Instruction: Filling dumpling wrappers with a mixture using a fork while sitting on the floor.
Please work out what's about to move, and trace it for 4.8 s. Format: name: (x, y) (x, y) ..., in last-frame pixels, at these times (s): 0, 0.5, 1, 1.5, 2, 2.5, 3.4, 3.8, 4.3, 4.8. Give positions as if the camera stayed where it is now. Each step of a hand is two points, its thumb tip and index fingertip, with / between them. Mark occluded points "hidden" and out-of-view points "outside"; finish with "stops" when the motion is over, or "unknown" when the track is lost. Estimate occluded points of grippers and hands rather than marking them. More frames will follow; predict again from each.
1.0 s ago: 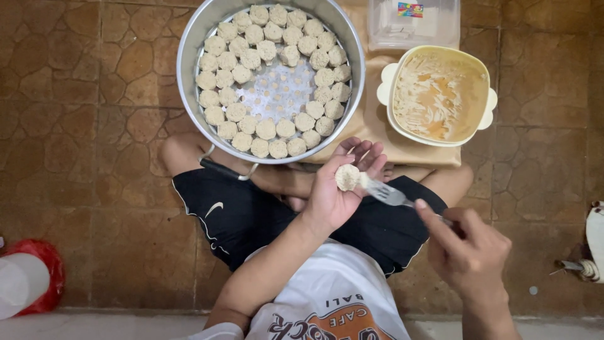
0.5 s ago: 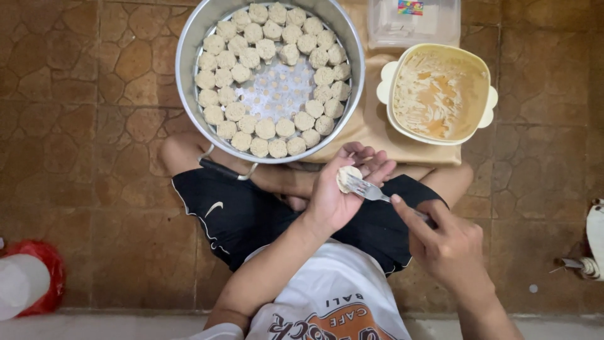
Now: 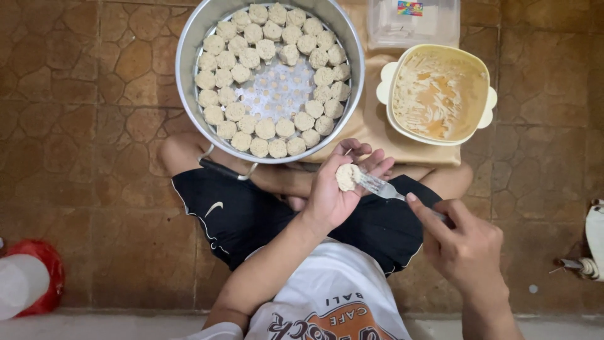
metal fork with dark handle: (401, 196) (405, 196) (402, 201) (404, 204) (405, 194) (397, 206) (400, 199) (386, 198) (399, 201) (404, 200)
left hand: (350, 157)/(355, 142) (348, 156)/(351, 143) (348, 153)/(350, 143) (341, 150)/(347, 143) (348, 155)/(352, 143) (345, 154)/(348, 141) (347, 161)/(348, 145) (346, 155)/(350, 145) (344, 156)/(345, 143) (340, 144)/(348, 136)
right hand: (436, 216)/(413, 195) (440, 215)/(419, 194) (432, 229)/(412, 200) (442, 226)/(418, 202) (438, 212)/(419, 191) (433, 230)/(410, 204) (432, 220)/(413, 197) (419, 223)/(394, 196) (431, 221)/(410, 200) (439, 220)/(418, 198)

